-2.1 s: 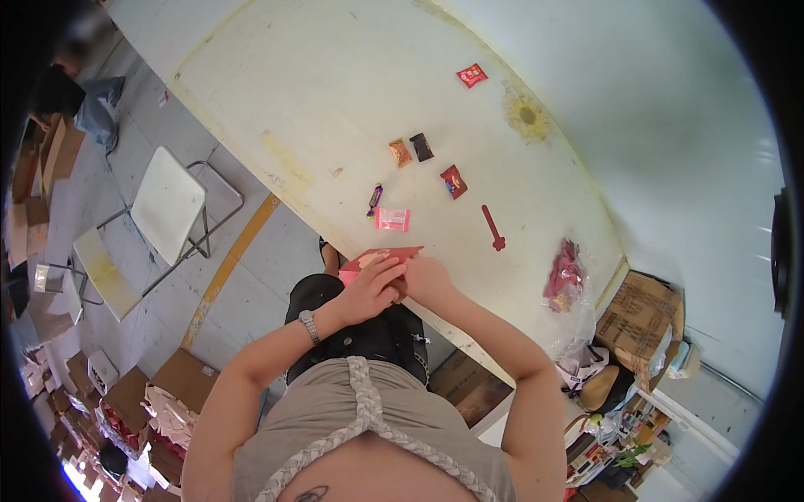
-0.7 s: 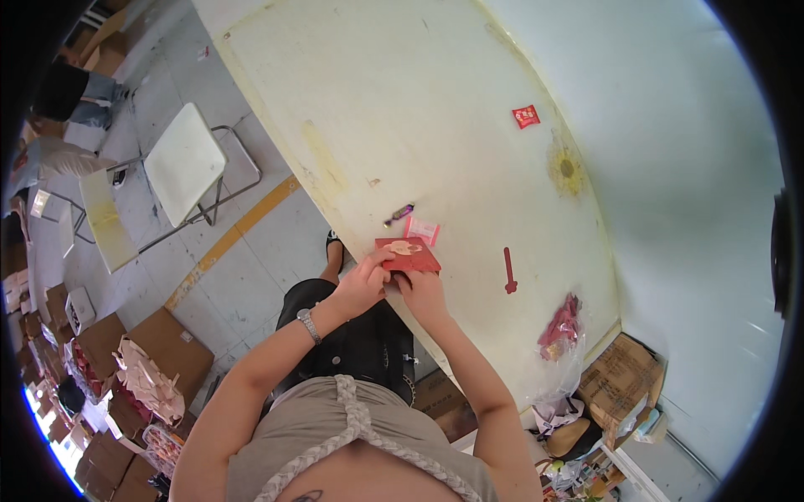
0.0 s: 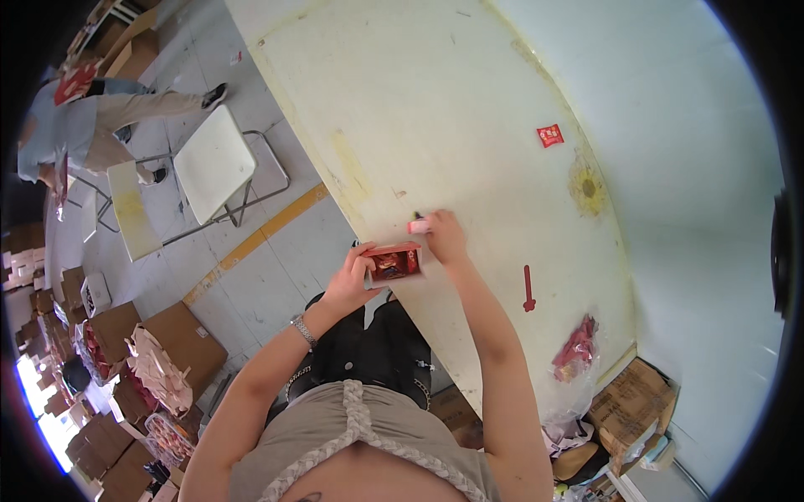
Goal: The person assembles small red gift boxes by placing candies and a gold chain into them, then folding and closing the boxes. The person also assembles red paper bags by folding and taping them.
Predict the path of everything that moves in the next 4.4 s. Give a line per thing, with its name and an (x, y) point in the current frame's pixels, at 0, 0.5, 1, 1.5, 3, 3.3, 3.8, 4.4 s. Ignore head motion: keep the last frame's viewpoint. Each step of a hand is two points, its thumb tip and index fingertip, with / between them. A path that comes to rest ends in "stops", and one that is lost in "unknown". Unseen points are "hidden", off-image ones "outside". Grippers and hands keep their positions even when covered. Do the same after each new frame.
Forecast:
red gift box with flower emblem: (394, 264) (413, 254) (429, 290) (401, 363) (391, 386) (393, 385) (399, 385) (412, 379)
pink wrapped candy: (418, 227) (412, 253) (420, 285) hidden hidden hidden hidden hidden
left hand: (379, 286)/(370, 267) (404, 279)/(402, 253) (396, 302)/(404, 253) (385, 347)/(386, 329) (398, 352)/(406, 356) (392, 354)/(398, 361) (409, 352)/(413, 349) (411, 341)/(417, 335)
right hand: (433, 227)/(429, 216) (413, 274)/(427, 247) (429, 316)/(465, 289) (429, 368)/(438, 359) (424, 363)/(420, 357) (430, 372)/(424, 362) (450, 374)/(440, 348) (547, 324)/(570, 322)

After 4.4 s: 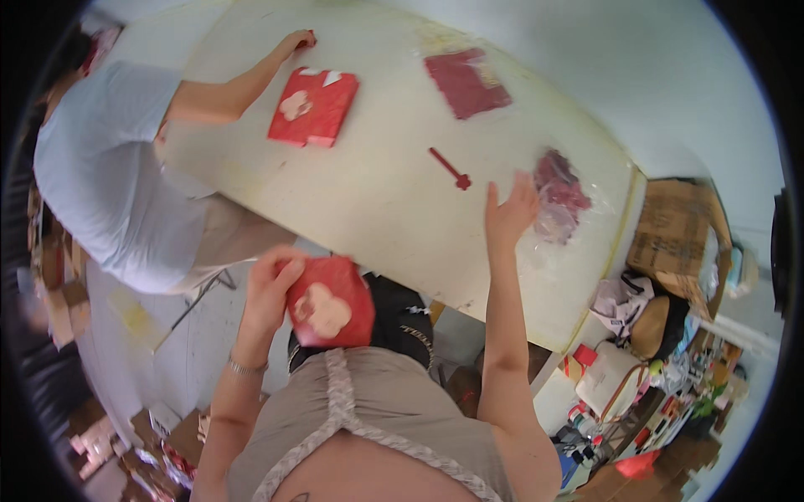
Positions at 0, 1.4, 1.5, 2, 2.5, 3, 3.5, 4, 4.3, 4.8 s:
red gift box with flower emblem: (329, 302) (356, 278) (351, 274) (353, 309) (354, 318) (359, 320) (351, 302) (353, 308) (348, 328) (338, 361)
red handle strap: (448, 168) (447, 170) (446, 164) (354, 266) (364, 247) (373, 229) (320, 230) (338, 226) (337, 250) (313, 282)
left hand: (302, 263)/(306, 255) (337, 239)/(340, 233) (336, 220)/(343, 213) (360, 245)/(378, 221) (349, 285)/(354, 271) (355, 280)/(359, 269) (336, 270)/(334, 262) (347, 276)/(340, 263) (339, 299)/(334, 285) (324, 330)/(317, 321)
right hand: (489, 190)/(514, 173) (459, 186)/(462, 179) (452, 182)/(453, 177) (381, 283)/(388, 276) (394, 264)/(394, 258) (367, 278)/(366, 267) (487, 161)/(490, 157) (368, 279)/(366, 273) (360, 300)/(359, 295) (338, 329)/(341, 324)

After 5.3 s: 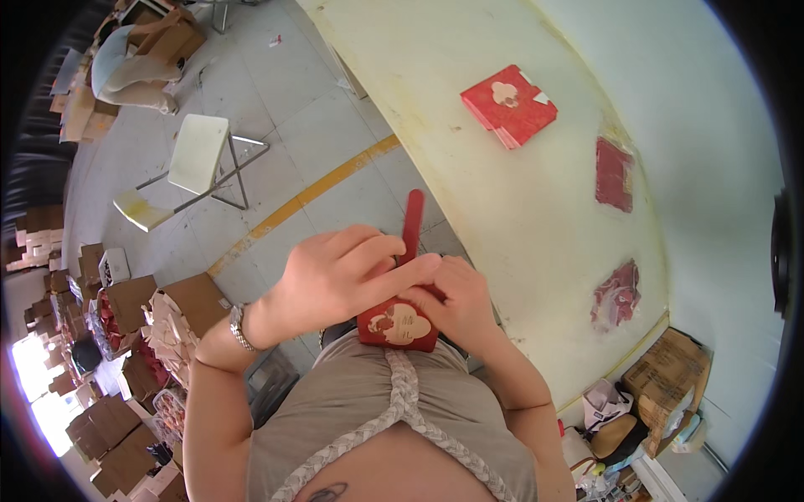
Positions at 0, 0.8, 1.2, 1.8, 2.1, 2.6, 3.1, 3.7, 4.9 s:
red gift box with flower emblem: (398, 318) (243, 254) (187, 205) (141, 271) (125, 314) (104, 314) (78, 288) (69, 295) hidden
red handle strap: (411, 227) (225, 268) (183, 231) (139, 254) (120, 303) (99, 302) (77, 280) (69, 294) hidden
left hand: (382, 265)/(412, 250) (231, 259)/(231, 247) (188, 237)/(174, 214) (140, 264)/(135, 260) (125, 311)/(124, 309) (101, 310)/(100, 306) (77, 285)/(79, 284) (70, 296)/(69, 299) (101, 228)/(106, 220)
right hand: (402, 296)/(414, 288) (246, 275)/(238, 259) (202, 217)/(187, 204) (147, 256)/(136, 252) (123, 305)/(117, 302) (103, 303)/(100, 301) (77, 281)/(76, 278) (70, 294)/(68, 289) (129, 266)/(134, 265)

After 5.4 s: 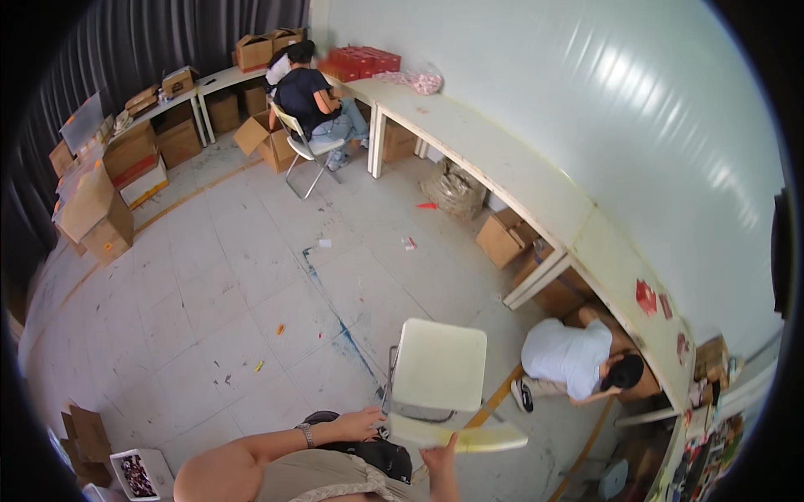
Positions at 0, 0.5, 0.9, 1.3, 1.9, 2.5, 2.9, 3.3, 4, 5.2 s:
white folding chair: (441, 382) (442, 345) (437, 308) (447, 300) (431, 311) (412, 319) (433, 314) (410, 328) (480, 320) hidden
stack of flat red boxes: (646, 297) (646, 297) (646, 297) (646, 297) (646, 297) (646, 297) (646, 297) (646, 297) (648, 302) (640, 280)
left hand: (381, 436)/(390, 422) (385, 340)/(387, 320) (383, 275)/(389, 265) (379, 258)/(380, 252) (383, 282)/(385, 280) (365, 330)/(363, 321) (459, 358)/(459, 338) (396, 383)/(392, 374) (523, 385)/(512, 385) (626, 290)/(617, 287)
right hand: (456, 441)/(444, 439) (423, 364)/(415, 359) (406, 295)/(383, 288) (410, 274)/(430, 269) (396, 313)/(406, 307) (533, 471)/(531, 471) (535, 420)/(532, 415) (567, 378)/(562, 379) (649, 306)/(655, 311) (631, 295)/(634, 298)

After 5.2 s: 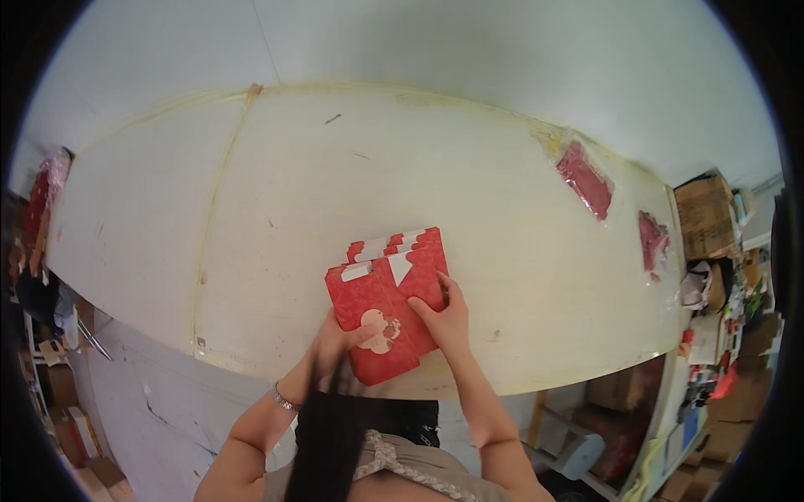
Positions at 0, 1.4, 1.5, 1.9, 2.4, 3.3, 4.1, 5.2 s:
bundle of flat red boxes with white flaps: (383, 314) (367, 334) (380, 334) (393, 356) (371, 372) (274, 348) (266, 297) (266, 299)
left hand: (373, 324)/(358, 296) (371, 331)/(311, 281) (366, 311)/(313, 267) (384, 348)/(352, 299) (344, 373)/(316, 338) (293, 379)/(260, 332) (247, 285)/(224, 262) (409, 363)/(346, 292)
right hand: (412, 299)/(438, 273) (390, 334)/(385, 330) (384, 329)/(379, 327) (421, 336)/(418, 335) (526, 332)/(526, 343) (305, 360)/(292, 345) (297, 284)/(312, 262) (434, 380)/(442, 370)

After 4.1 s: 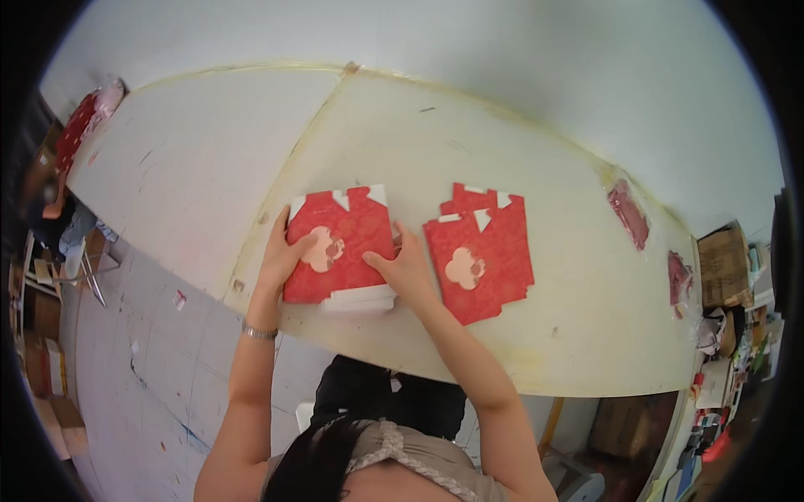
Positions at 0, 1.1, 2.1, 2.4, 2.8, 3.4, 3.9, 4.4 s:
single red box blank: hidden (494, 321) (493, 333) (501, 347) (509, 336) (519, 358) (520, 309) (483, 359)
left hand: (315, 236)/(292, 210) (502, 328)/(451, 246) (487, 291)/(476, 276) (471, 294)/(472, 273) (485, 324)/(510, 269) (469, 437)/(496, 291) (496, 340)/(488, 281) (466, 369)/(472, 325)
right hand: (374, 247)/(392, 230) (515, 357)/(527, 344) (508, 368)/(511, 342) (502, 363)/(523, 318) (479, 389)/(533, 313) (516, 422)/(533, 308) (461, 372)/(509, 307) (491, 377)/(527, 331)

